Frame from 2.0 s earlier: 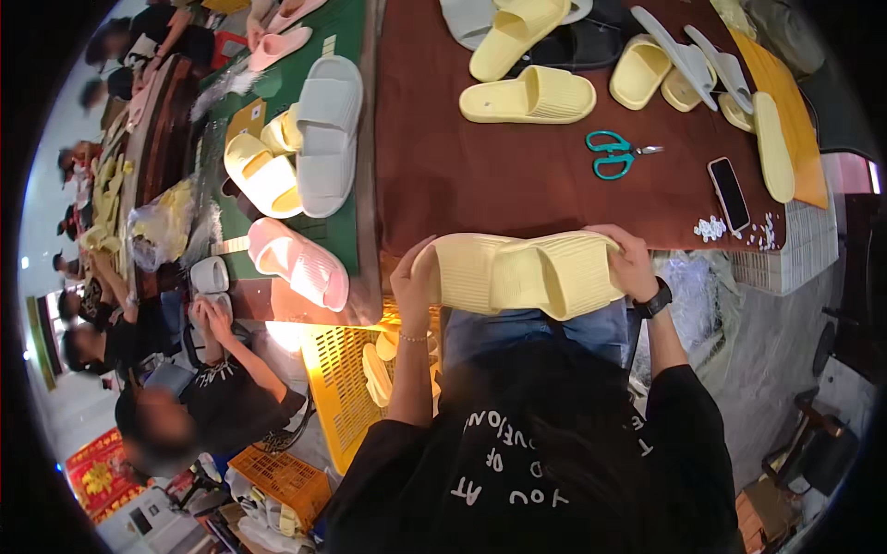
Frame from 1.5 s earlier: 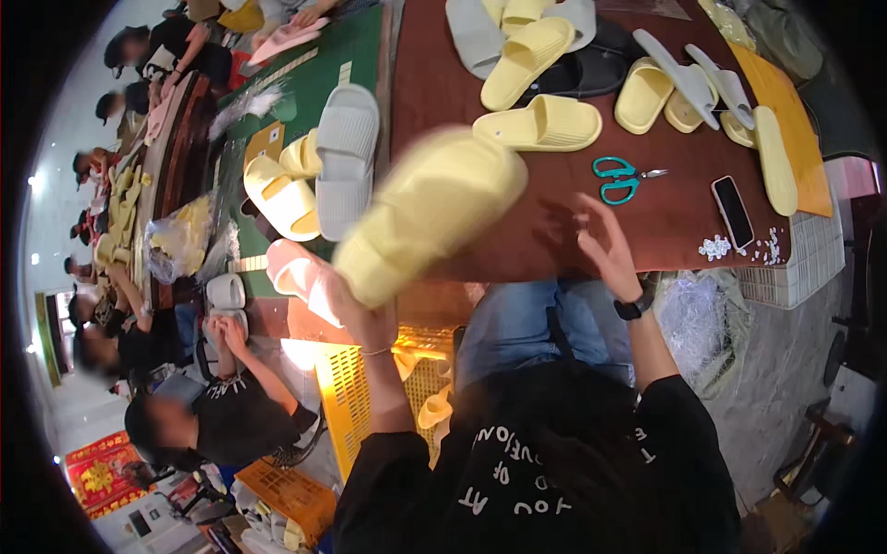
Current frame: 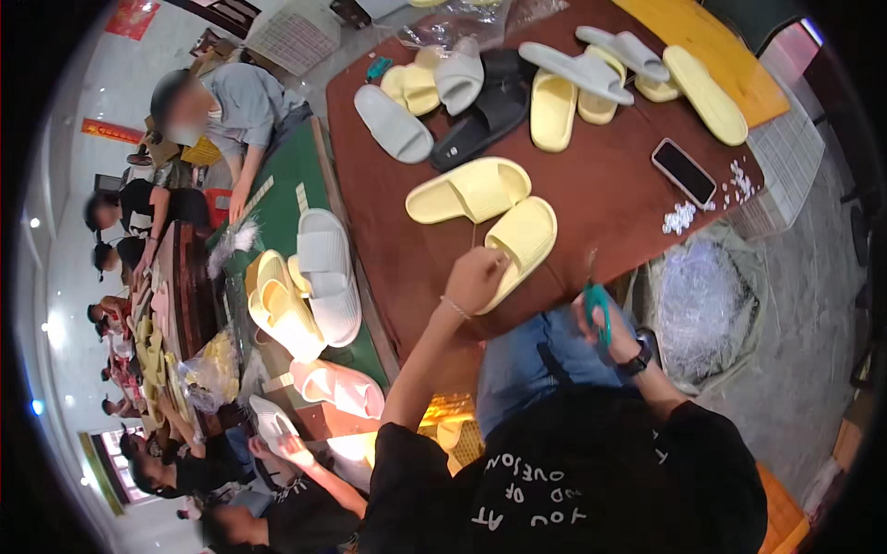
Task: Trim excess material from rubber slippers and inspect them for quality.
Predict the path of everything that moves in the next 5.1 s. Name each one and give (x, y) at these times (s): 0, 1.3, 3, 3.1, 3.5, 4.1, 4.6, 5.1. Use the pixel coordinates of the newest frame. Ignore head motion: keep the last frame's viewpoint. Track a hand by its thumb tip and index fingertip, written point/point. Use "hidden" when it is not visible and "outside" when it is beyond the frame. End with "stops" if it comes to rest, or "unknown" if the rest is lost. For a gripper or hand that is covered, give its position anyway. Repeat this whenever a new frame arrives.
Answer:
teal-handled scissors: (596, 302) (497, 350) (588, 192) stops
yellow slipper: (517, 249) (474, 306) (510, 326) (510, 324) (511, 327) (515, 328) (513, 325) (507, 329)
yellow slipper: (468, 190) (470, 246) stops
left hand: (508, 262)/(501, 264) (448, 301)/(448, 311) (501, 332)/(502, 334) (503, 333)/(504, 335) (510, 337)/(508, 345) (515, 336)/(512, 349) (518, 336)/(515, 335) (515, 334)/(515, 333)
right hand: (591, 306)/(574, 301) (503, 327)/(481, 366) (591, 320)/(593, 299) (576, 335)/(575, 315) (538, 380)/(526, 368) (539, 377)/(536, 364) stops

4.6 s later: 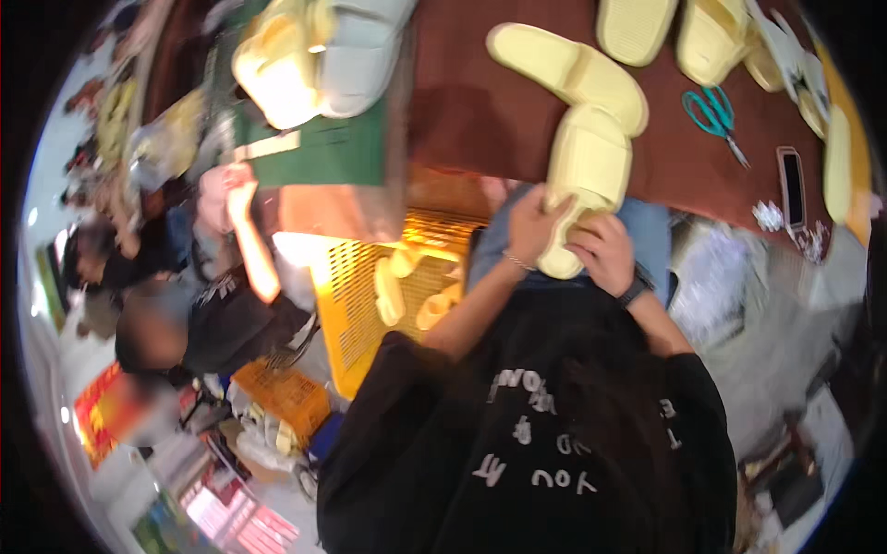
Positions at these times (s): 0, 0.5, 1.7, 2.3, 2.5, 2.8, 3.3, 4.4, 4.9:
teal-handled scissors: (715, 120) (715, 120) (715, 120) (715, 120) (715, 120) (715, 120) (715, 120) (670, 171) (688, 167)
yellow slipper: (583, 187) (578, 188) (574, 193) (480, 165) (498, 141) (555, 167) (316, 193) (314, 178) (314, 178)
yellow slipper: (571, 73) (571, 73) (571, 73) (577, 107) (595, 179) (577, 181) (326, 181) (321, 163) (321, 163)
yellow slipper: (635, 24) (635, 24) (635, 24) (635, 24) (635, 24) (635, 24) (635, 24) (551, 75) (504, 86)
yellow slipper: (712, 37) (712, 37) (712, 37) (712, 37) (712, 37) (712, 37) (712, 37) (668, 39) (626, 48)
small white sticker: hidden hidden hidden hidden hidden hidden (703, 59) (695, 93) (678, 77)
left hand: (567, 199)/(561, 196) (563, 195)/(561, 194) (533, 230)/(525, 223) (488, 205)/(485, 200) (532, 197)/(526, 190) (556, 206)/(550, 186) (323, 194)/(333, 181) (518, 126)/(537, 111) (576, 91)/(569, 63)
right hand: (568, 249)/(571, 240) (568, 258)/(574, 249) (751, 216)/(739, 223) (634, 151)/(631, 162) (652, 236)/(649, 245) (610, 233)/(606, 240) (682, 114)/(703, 109) (672, 194)/(678, 183) (677, 182)/(696, 181)

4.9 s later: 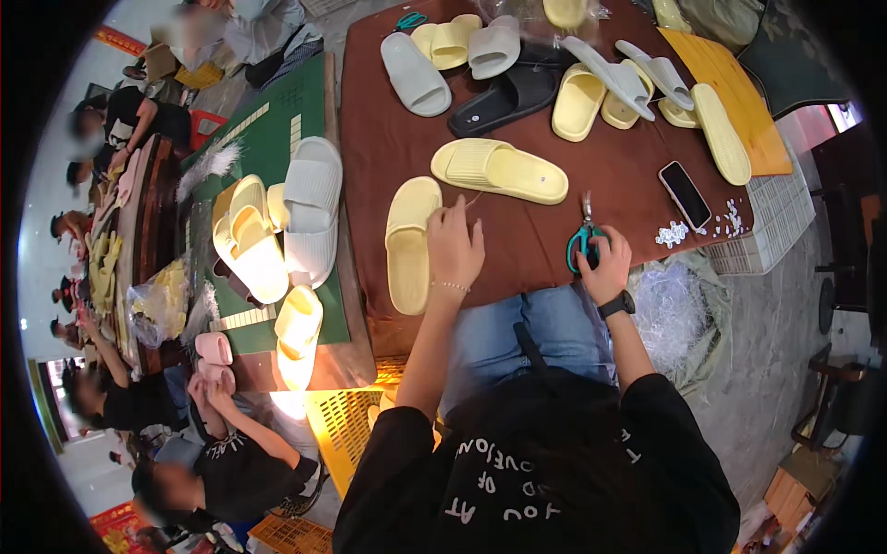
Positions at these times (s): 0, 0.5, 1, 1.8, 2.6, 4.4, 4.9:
teal-handled scissors: (586, 238) (569, 275) (489, 261) (536, 180) stops
yellow slipper: (412, 244) (412, 244) (412, 244) (412, 244) (412, 244) (406, 249) (419, 264)
yellow slipper: (499, 170) (496, 210) (486, 217) (483, 226) (492, 228) (490, 237) (521, 256)
small white sticker: (545, 173) (531, 240) (521, 250) (506, 266) (504, 273) hidden hidden
left hand: (473, 223)/(461, 203) (465, 256)/(463, 255) (450, 273)/(451, 270) (514, 303)/(515, 296) (490, 267)/(472, 248) (388, 257)/(373, 254) (458, 304)/(468, 318)
right hand: (584, 254)/(598, 245) (568, 284)/(569, 281) (487, 252)/(484, 276) (587, 316)/(580, 321) (516, 275)/(503, 265) (601, 241)/(606, 241) (545, 215)/(565, 218)

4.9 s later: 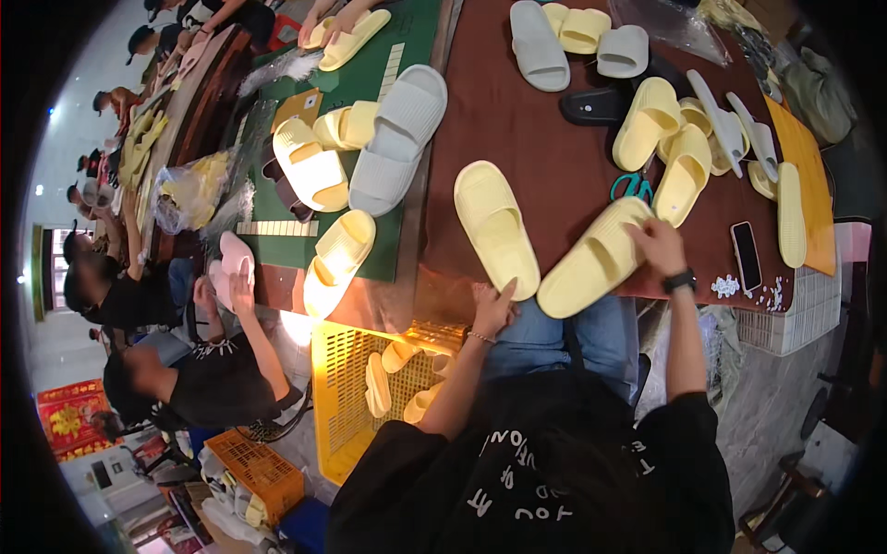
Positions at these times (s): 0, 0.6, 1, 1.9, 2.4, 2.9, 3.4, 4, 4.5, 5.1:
teal-handled scissors: (633, 187) (633, 187) (633, 187) (640, 193) (626, 255) (601, 311) (585, 325) (565, 303) (623, 214) (630, 190)
yellow slipper: (496, 229) (503, 209) (521, 218) (337, 187) (333, 207) hidden hidden hidden hidden hidden
yellow slipper: (596, 256) (565, 273) (553, 243) (349, 177) (345, 199) hidden hidden hidden hidden hidden
yellow slipper: (644, 123) (644, 123) (644, 123) (644, 123) (643, 124) (643, 129) (491, 212) (487, 231) stops
yellow slipper: (683, 175) (683, 175) (683, 175) (683, 175) (683, 175) (683, 175) (615, 192) (582, 199) stops
small white sticker: hidden hidden hidden hidden hidden hidden (648, 219) (619, 226) stops
left hand: (515, 281)/(518, 298) (539, 276)/(546, 283) (545, 288)/(547, 283) (411, 180)/(419, 180) (611, 156)/(595, 154) (616, 161)/(598, 161) (475, 268)/(471, 274) (534, 257)/(531, 253) (536, 291)/(538, 287) (585, 271)/(588, 267)
right hand: (627, 226)/(641, 236) (614, 306)/(610, 315) (567, 268)/(563, 276) (617, 210)/(629, 212) (619, 275)/(640, 260) (592, 322)/(584, 320) (587, 344)/(562, 323) (560, 298)/(539, 299) (614, 203)/(602, 211) (643, 323)/(635, 328)

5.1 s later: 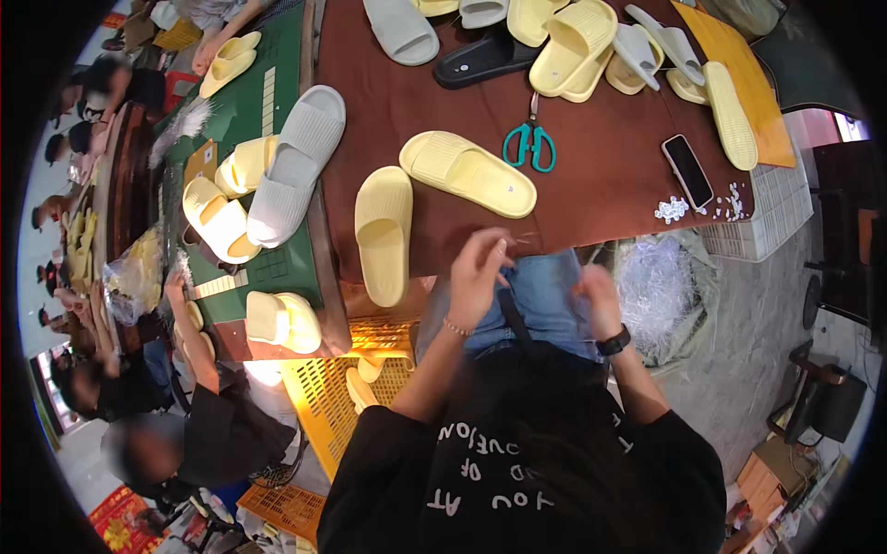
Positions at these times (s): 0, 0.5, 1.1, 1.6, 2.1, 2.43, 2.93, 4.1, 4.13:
yellow slipper: (384, 234) (384, 234) (384, 234) (384, 234) (384, 234) (384, 234) (384, 234) (398, 231) (404, 229)
small white sticker: (510, 190) (510, 190) (501, 200) (495, 203) (494, 199) (501, 208) hidden hidden hidden
left hand: (502, 243)/(505, 237) (515, 212)/(492, 184) (493, 230)/(481, 204) (494, 230)/(483, 204) (493, 229)/(482, 204) (498, 235)/(488, 208) (500, 237)/(490, 208) (392, 278)/(401, 277) (398, 276)/(407, 275)
right hand: (593, 275)/(586, 281) (605, 238)/(613, 224) (523, 210)/(514, 195) (518, 208)/(517, 195) (511, 198)/(516, 190) (524, 208)/(529, 198) (528, 247)/(532, 235) (471, 180)/(440, 142) (461, 178)/(426, 144)

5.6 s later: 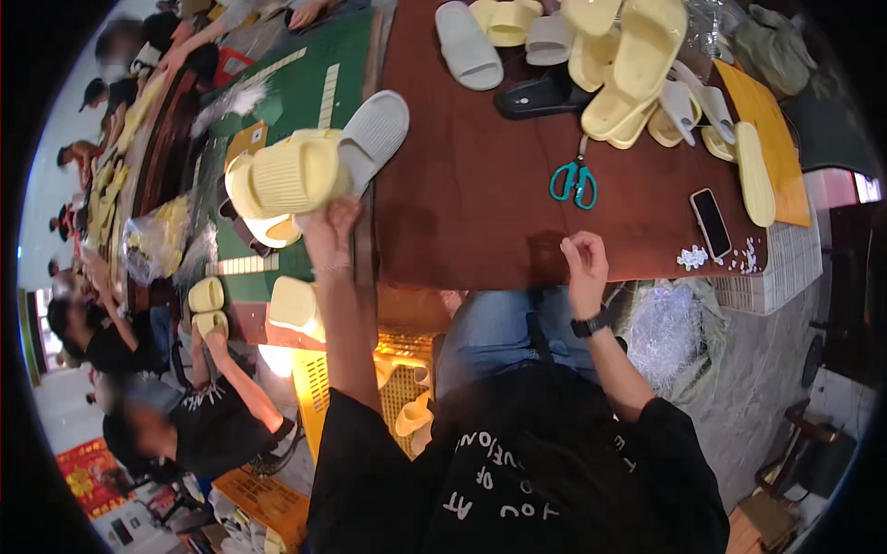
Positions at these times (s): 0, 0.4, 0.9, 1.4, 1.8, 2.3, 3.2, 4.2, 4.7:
teal-handled scissors: (575, 177) (575, 177) (575, 177) (575, 177) (575, 177) (563, 227) (530, 286) (527, 248) (596, 190)
yellow slipper: (291, 183) (306, 157) stops
yellow slipper: (280, 169) (298, 145) stops
yellow slipper: (649, 44) (649, 44) (649, 44) (649, 44) (598, 127) (549, 156) (427, 244) stops
yellow slipper: hidden (634, 166) (634, 166) (634, 166) (634, 166) (616, 167) (524, 217) stops
left hand: (322, 197)/(333, 191) (317, 168)/(330, 170) (483, 189)/(485, 190) (486, 203)/(489, 204) (533, 154)/(519, 156) (469, 211)/(466, 218) (496, 242)/(492, 243) (475, 247)/(475, 262) (568, 371)/(544, 378)
right hand: (565, 245)/(570, 241) (565, 218)/(571, 211) (674, 313)/(672, 309) (680, 253)/(686, 261) (641, 259)/(656, 262) (553, 248)/(565, 246) (538, 282)/(512, 291) (524, 239)/(516, 258) (591, 260)/(569, 238)

